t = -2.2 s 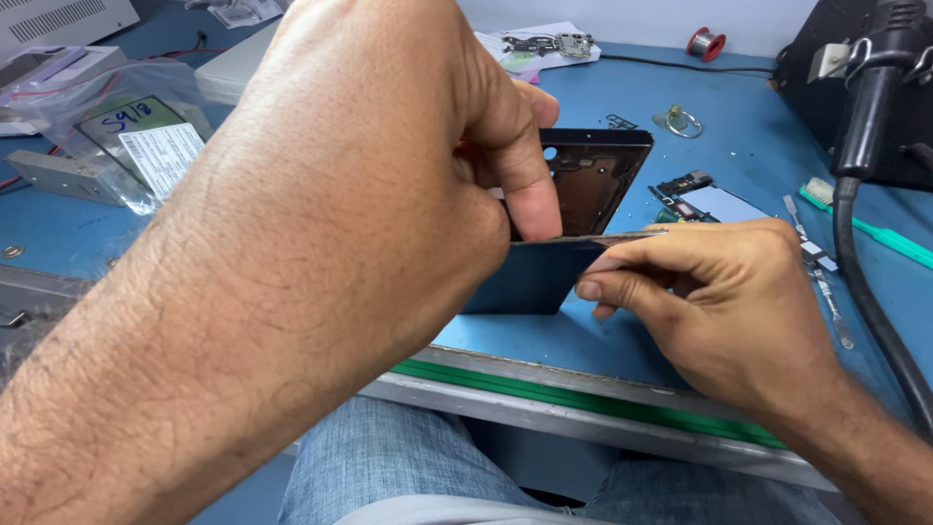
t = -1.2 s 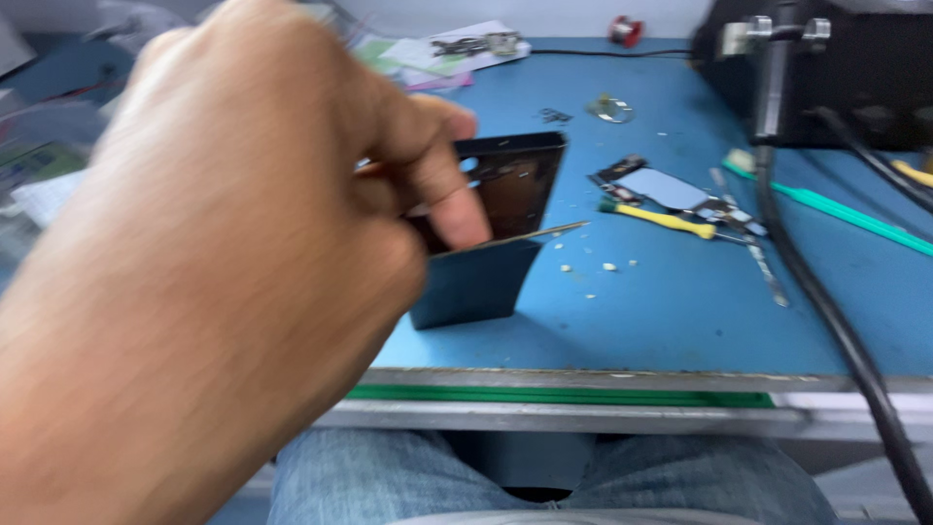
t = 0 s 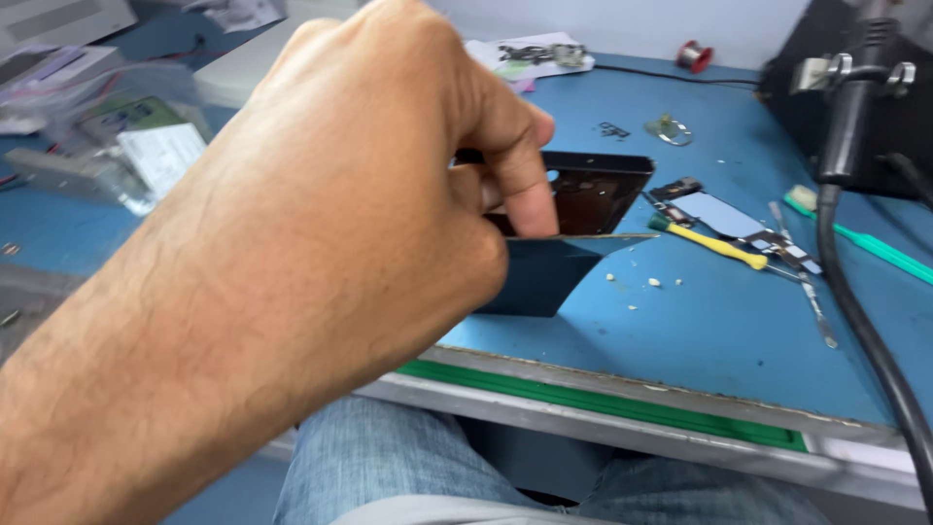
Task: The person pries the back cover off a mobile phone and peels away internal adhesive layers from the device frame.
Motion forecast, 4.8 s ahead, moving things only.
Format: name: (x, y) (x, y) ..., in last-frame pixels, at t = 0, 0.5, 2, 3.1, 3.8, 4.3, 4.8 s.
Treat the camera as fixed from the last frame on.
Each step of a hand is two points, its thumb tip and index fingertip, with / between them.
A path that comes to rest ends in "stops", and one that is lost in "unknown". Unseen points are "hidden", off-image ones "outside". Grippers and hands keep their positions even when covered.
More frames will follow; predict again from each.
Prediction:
dark phone frame with battery: (580, 201) (545, 164) (543, 169) (542, 168) (532, 171) (525, 164) (526, 160)
cracked black phone screen panel: (536, 271) (508, 264) (506, 269) (501, 266) (496, 271) (490, 267) (491, 262)
thin clear plastic pry card: hidden (662, 199) (584, 278) (571, 286) (565, 300) (559, 297) (562, 291)
left hand: (442, 214)/(493, 231) (424, 158)/(460, 192) (444, 162)/(465, 194) (455, 158)/(472, 185) (403, 180)/(453, 205) (386, 179)/(455, 197) (372, 178)/(437, 196)
right hand: (793, 185)/(783, 179) (672, 238)/(656, 223) (555, 310)/(565, 313) (550, 313)/(549, 313) (548, 328)/(554, 321) (546, 326)/(582, 351) (533, 318)/(542, 320)

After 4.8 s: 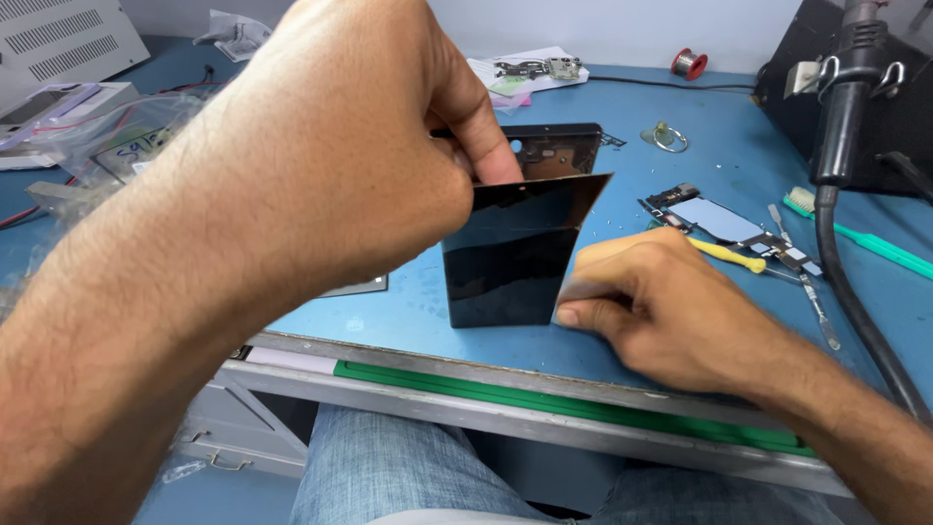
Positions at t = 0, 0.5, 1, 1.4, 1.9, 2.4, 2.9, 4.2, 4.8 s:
dark phone frame with battery: (545, 157) (464, 92) (482, 242) (509, 223) (522, 234) (534, 204) (536, 199) stops
cracked black phone screen panel: (510, 255) (512, 219) (502, 213) (554, 184) (558, 192) (595, 157) (616, 126) (609, 105) (611, 106)
thin clear plastic pry card: (577, 289) (614, 232) (611, 222) (606, 230) (580, 262) (614, 234) (621, 218) (608, 223) (620, 228)
left hand: (398, 174)/(459, 192) (399, 172)/(431, 142) (449, 164)/(412, 168) (545, 123)/(521, 111) (590, 127)/(539, 146) (593, 161)/(559, 87) (565, 151)/(542, 98) (557, 138)/(532, 106) (572, 142)/(545, 104)
right hand: (549, 315)/(558, 317) (607, 249)/(592, 257) (577, 245)/(562, 249) (569, 253)/(562, 270) (549, 285)/(552, 293) (581, 265)/(585, 272) (600, 249)/(592, 255) (595, 252)/(585, 267) (604, 255)/(606, 270)

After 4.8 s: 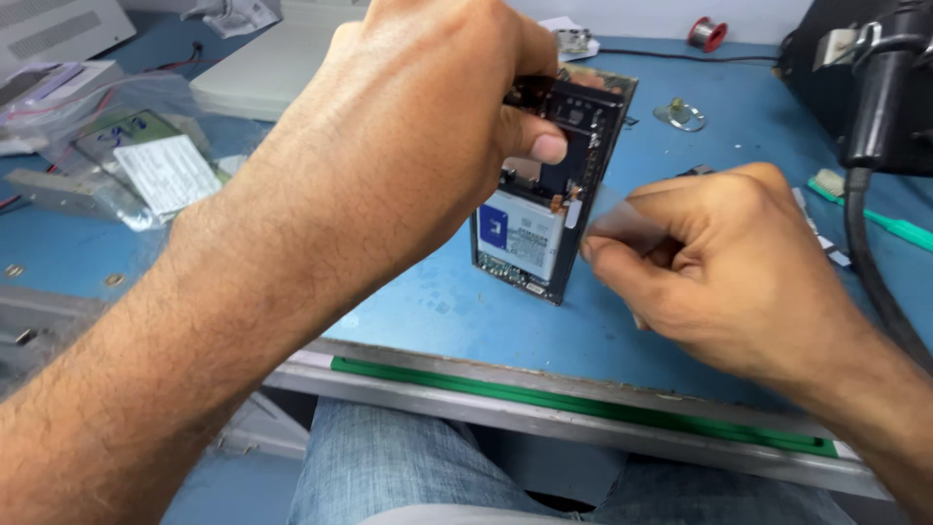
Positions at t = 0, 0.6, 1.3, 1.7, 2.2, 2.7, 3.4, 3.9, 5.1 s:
dark phone frame with battery: (532, 193) (533, 194) (529, 214) (516, 218) (516, 217) (518, 212) (517, 213) (513, 217) (520, 221)
cracked black phone screen panel: (612, 90) (608, 94) (563, 123) (549, 131) (549, 126) (551, 121) (551, 120) (545, 123) (547, 143)
thin clear plastic pry card: (621, 222) (625, 223) (600, 247) (606, 248) (592, 243) (584, 245) (578, 254) (569, 261) (606, 254)
left hand: (569, 132)/(540, 89) (552, 137)/(523, 100) (477, 196)/(488, 129) (456, 181)/(498, 130) (449, 169)/(465, 151) (468, 167)/(460, 161) (447, 172)/(452, 163) (427, 184)/(456, 146) (444, 186)/(469, 137)
right hand: (604, 251)/(606, 267) (605, 253)/(602, 257) (590, 268)/(589, 274) (590, 271)/(591, 267) (589, 261)/(585, 257) (571, 263)/(576, 259) (572, 286)/(595, 284) (570, 293)/(623, 300) (600, 281)/(600, 279)

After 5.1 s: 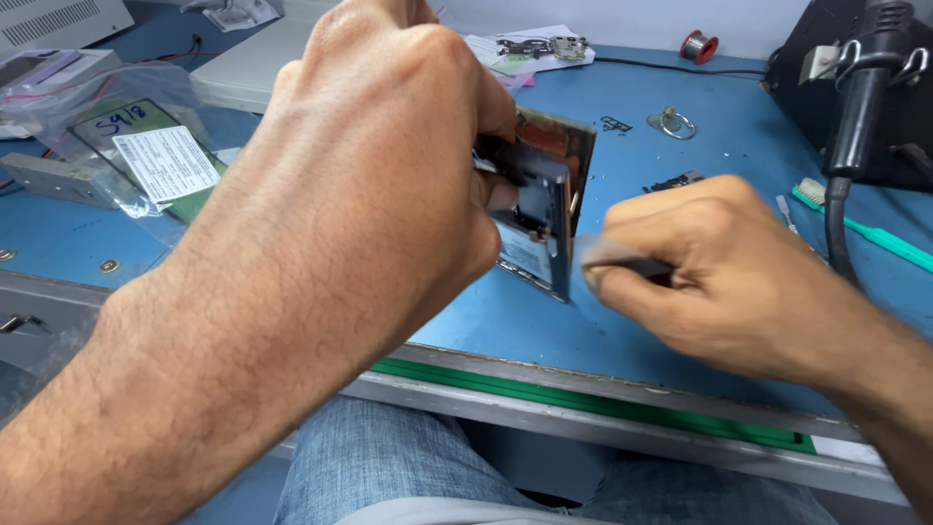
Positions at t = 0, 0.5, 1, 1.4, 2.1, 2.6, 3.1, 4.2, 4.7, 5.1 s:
dark phone frame with battery: (528, 219) (500, 183) (544, 224) (588, 259) (476, 223) (448, 224) (440, 275) (459, 263) (458, 268) (456, 271)
cracked black phone screen panel: (557, 143) (525, 96) (576, 155) (619, 185) (521, 245) (468, 281) (477, 313) (483, 321) (483, 322) (479, 327)
thin clear plastic pry card: (609, 255) (835, 104) (748, 291) (748, 291) (748, 291) (748, 291) hidden hidden hidden hidden
left hand: (455, 182)/(481, 135) (490, 129)/(469, 83) (508, 155)/(499, 121) (604, 217)/(607, 170) (524, 97)/(595, 149) (519, 135)/(576, 198) (539, 174)/(587, 253) (527, 200)/(554, 293) (526, 220)/(589, 217) (511, 240)/(586, 216)
right hand: (603, 281)/(603, 280) (840, 158)/(788, 171) (684, 219)/(661, 187) (641, 243)/(566, 209) (596, 205)/(580, 169) (581, 237)/(559, 214) (553, 266)/(531, 240) (580, 260)/(550, 227) (585, 265)/(552, 226) (588, 268)/(557, 232)

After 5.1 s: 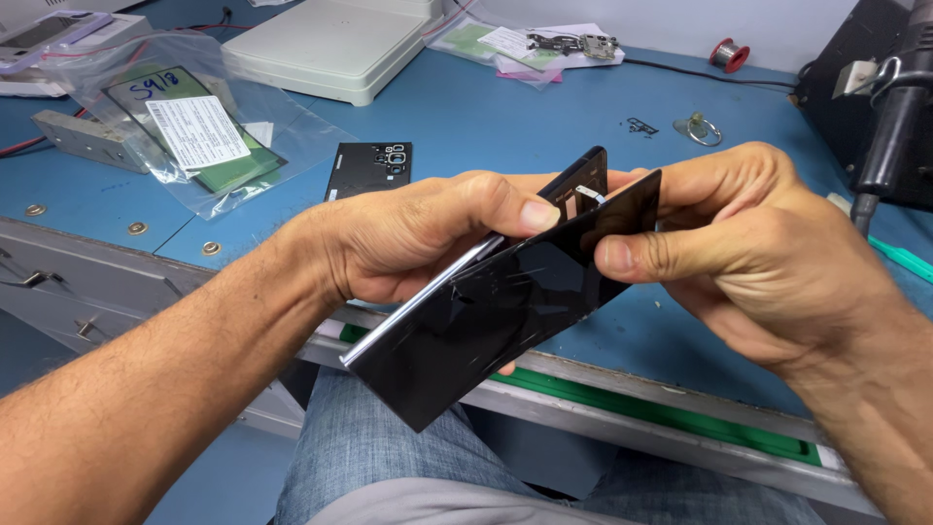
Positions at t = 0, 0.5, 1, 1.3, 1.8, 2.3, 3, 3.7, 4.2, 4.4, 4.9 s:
dark phone frame with battery: (488, 248) (480, 258) (479, 263) (479, 265) (478, 269) (475, 270) (466, 263) (458, 260) (435, 244) (427, 239) (443, 236)
left hand: (554, 216)/(620, 204) (540, 235)/(617, 184) (530, 247)/(610, 177) (532, 253)/(613, 181) (531, 263)/(623, 172) (515, 272)/(618, 165) (491, 261)/(600, 152) (472, 262)/(583, 147) (460, 243)/(551, 129) (448, 231)/(532, 125) (472, 225)/(543, 119)
right hand: (620, 255)/(590, 217) (621, 262)/(595, 230) (624, 267)/(596, 231) (625, 267)/(596, 234) (622, 267)/(593, 230) (627, 271)/(602, 235) (627, 286)/(618, 265) (619, 294)/(628, 280) (620, 289)/(625, 278) (615, 291)/(630, 294) (621, 278)/(610, 249)

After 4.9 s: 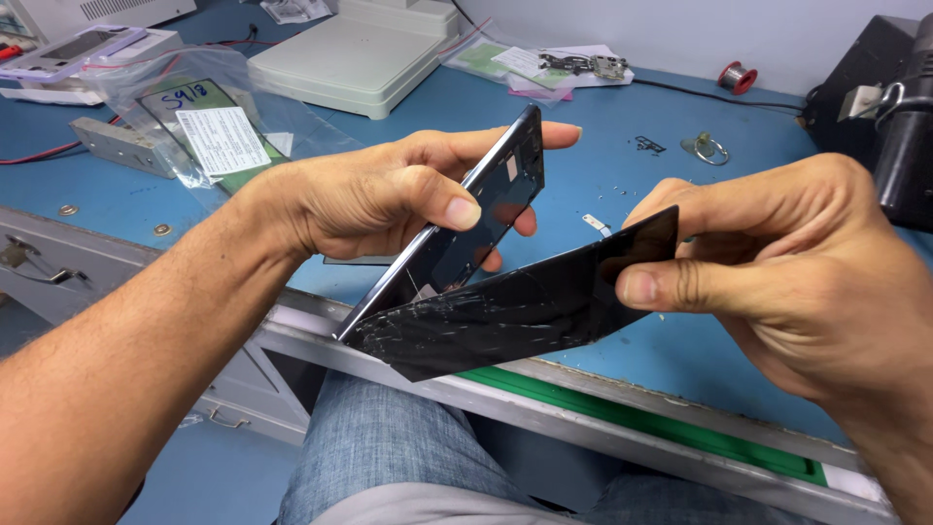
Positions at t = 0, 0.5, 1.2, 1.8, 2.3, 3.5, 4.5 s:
dark phone frame with battery: (461, 242) (358, 213) (319, 139) (320, 138) (327, 137) (377, 113) (439, 124)
cracked black phone screen panel: (513, 309) (733, 159) (722, 195) (595, 63) (460, 35) (462, 150) hidden
left hand: (490, 232)/(560, 132) (394, 195)/(476, 108) (260, 59)/(359, 46) (247, 55)/(383, 60) (249, 55)/(393, 56) (293, 22)/(406, 39) (384, 40)/(451, 69)
right hand: (634, 286)/(623, 258) (779, 140)/(753, 125) (805, 158)/(793, 144) (641, 25)/(660, 22) (492, 60)/(481, 53) (493, 91)/(487, 78) (445, 250)/(450, 236)

